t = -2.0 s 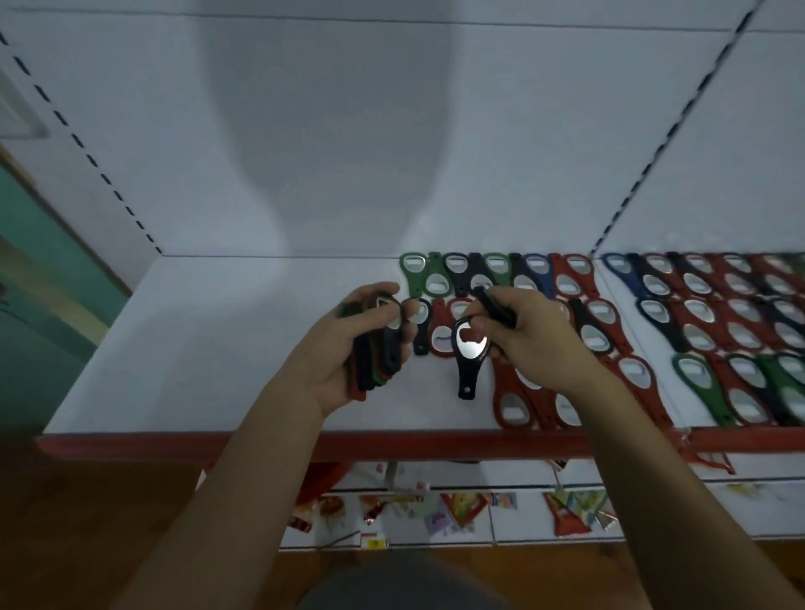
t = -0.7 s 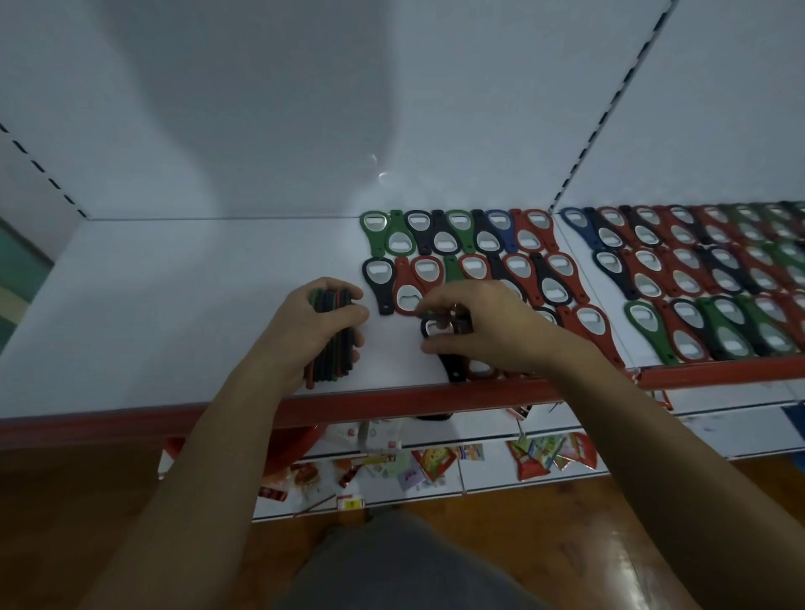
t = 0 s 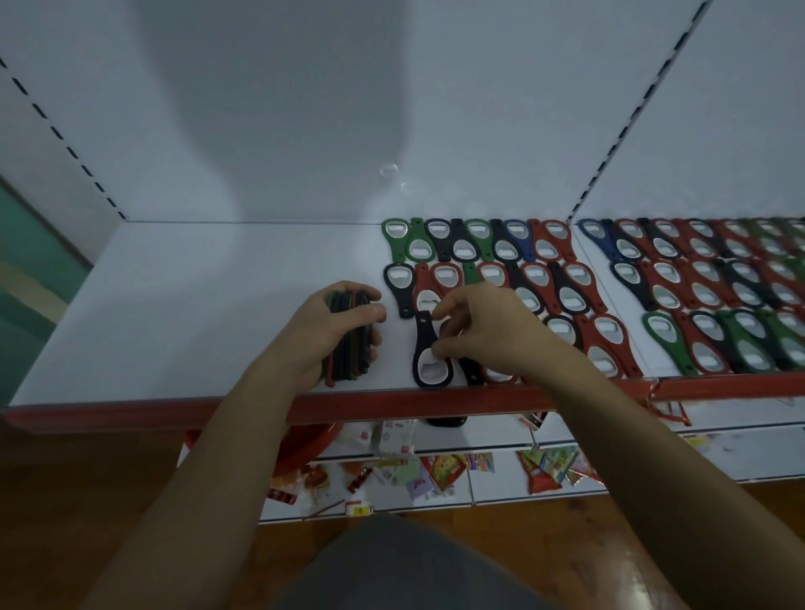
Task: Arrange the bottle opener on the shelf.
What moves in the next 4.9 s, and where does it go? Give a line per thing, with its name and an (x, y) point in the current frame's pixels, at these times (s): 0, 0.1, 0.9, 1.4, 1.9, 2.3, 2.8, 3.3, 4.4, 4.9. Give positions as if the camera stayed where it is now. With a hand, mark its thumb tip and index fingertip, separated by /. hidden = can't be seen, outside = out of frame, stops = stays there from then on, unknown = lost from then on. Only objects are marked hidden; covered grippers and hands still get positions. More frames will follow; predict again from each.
stack of colored bottle openers: (348, 336) (348, 336) (347, 334) (341, 330) (337, 328) (338, 329) (333, 323) (299, 282) (296, 266) (323, 269)
black bottle opener: hidden hidden (369, 319) (400, 319) (404, 359) (414, 363) (411, 351) stops
black bottle opener: hidden hidden hidden hidden hidden hidden (365, 301) (362, 240) (373, 244) (373, 244)
red bottle opener: hidden hidden hidden hidden hidden hidden hidden (309, 254) (336, 223) (351, 294)
left hand: (382, 311)/(381, 301) (382, 311)/(381, 302) (371, 309)/(382, 300) (357, 297)/(368, 290) (352, 293)/(364, 288) (355, 292)/(368, 291) (363, 273)/(378, 276) (316, 252)/(327, 249) (318, 230)/(319, 233) (346, 276)/(338, 268)
right hand: (430, 348)/(436, 320) (439, 337)/(442, 310) (383, 322)/(383, 273) (407, 292)/(397, 283) (407, 350)/(380, 350) (415, 345)/(394, 354) (370, 276)/(372, 268) (366, 265)/(364, 253) (368, 214)/(358, 203) (401, 272)/(396, 265)

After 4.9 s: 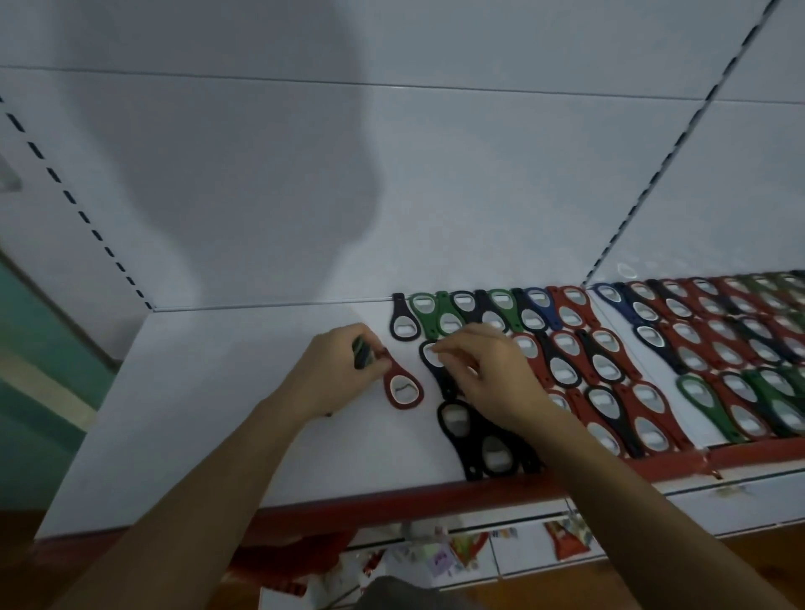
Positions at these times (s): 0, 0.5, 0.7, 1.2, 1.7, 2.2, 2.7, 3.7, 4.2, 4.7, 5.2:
stack of colored bottle openers: (362, 353) (394, 377) (404, 374) (389, 333) (380, 358) (302, 372) (383, 450) (386, 384) (393, 370) (384, 376) (394, 366)
red bottle opener: (400, 382) (415, 387) (423, 384) (420, 376) stops
green bottle opener: hidden hidden hidden hidden (399, 344) (376, 422) (397, 448) (434, 449) stops
left hand: (386, 359)/(377, 352) (418, 375)/(410, 357) (426, 371)/(420, 354) (400, 337)/(399, 317) (409, 337)/(419, 313) (331, 359)/(334, 360) (409, 460)/(406, 423) (409, 387)/(396, 359) (417, 375)/(411, 348) (405, 381)/(404, 368) (406, 369)/(406, 351)
right hand: (443, 354)/(436, 346) (434, 339)/(429, 305) (437, 336)/(429, 304) (438, 336)/(430, 305) (418, 317)/(414, 286) (387, 429)/(383, 420) (432, 378)/(424, 342) (454, 349)/(447, 328) (442, 455)/(423, 422) (430, 465)/(415, 429) (456, 342)/(448, 324)

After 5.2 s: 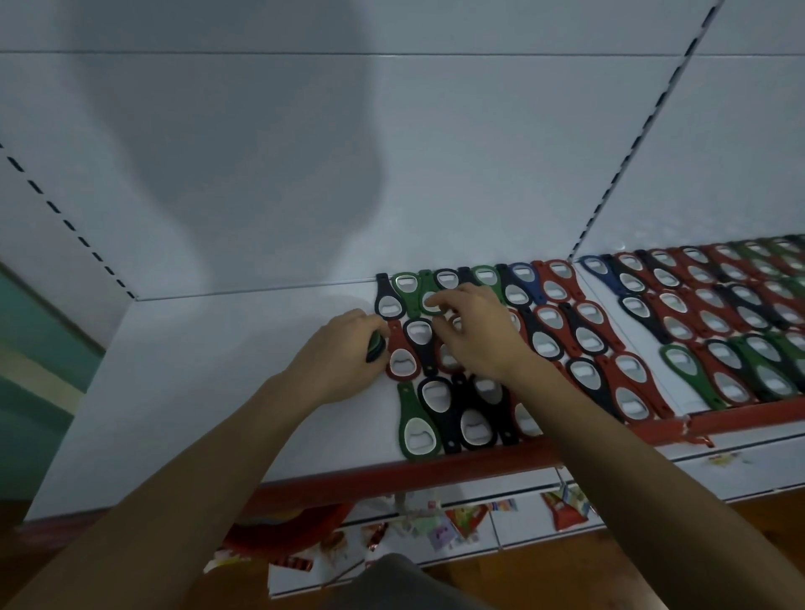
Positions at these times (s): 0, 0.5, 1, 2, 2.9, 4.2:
stack of colored bottle openers: (375, 346) (335, 323) (309, 297) (323, 304) (335, 357) hidden
black bottle opener: hidden (351, 310) (348, 289) (351, 295) stops
black bottle opener: hidden hidden hidden (340, 290) (359, 347) (364, 355)
left hand: (386, 348)/(387, 331) (363, 295)/(370, 292) (326, 302)/(326, 292) (344, 279)/(353, 259) (357, 365)/(358, 332) (292, 346)/(309, 338)
right hand: (436, 320)/(429, 302) (376, 289)/(370, 275) (358, 271)/(361, 272) (368, 274)/(364, 255) (391, 303)/(392, 287) (340, 347)/(341, 349)

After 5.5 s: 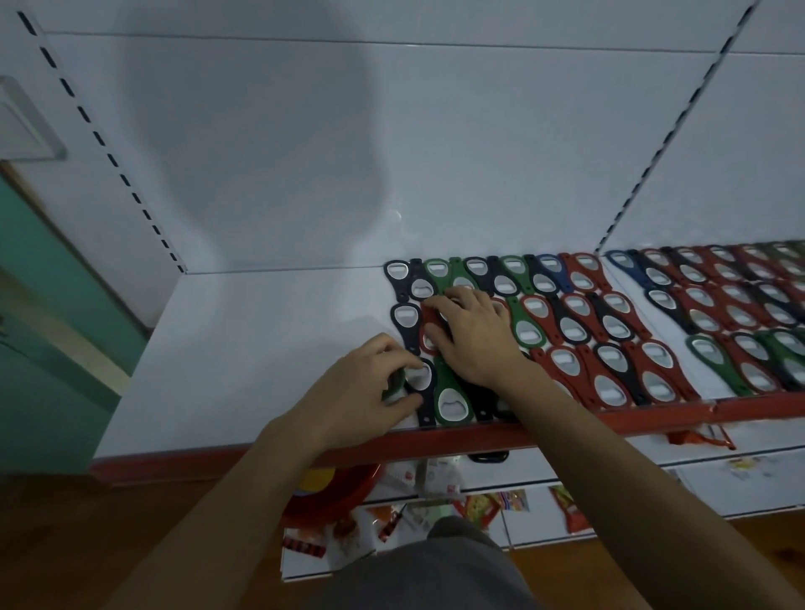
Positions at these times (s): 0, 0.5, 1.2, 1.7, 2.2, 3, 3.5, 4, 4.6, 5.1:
stack of colored bottle openers: (394, 382) (341, 294) hidden hidden hidden hidden hidden hidden hidden hidden
green bottle opener: hidden hidden (343, 290) (351, 306) (356, 306) (373, 350) (383, 340) stops
left hand: (417, 393)/(424, 362) (353, 277)/(370, 282) (354, 289)/(352, 280) (365, 295)/(370, 284) (369, 298)/(371, 276) (373, 354)/(365, 323) (389, 353)/(385, 321) (388, 352)/(387, 319) (376, 290)/(375, 278) (376, 300)/(380, 291)
right hand: (429, 324)/(428, 299) (393, 277)/(390, 273) (417, 282)/(416, 258) (416, 286)/(417, 270) stops

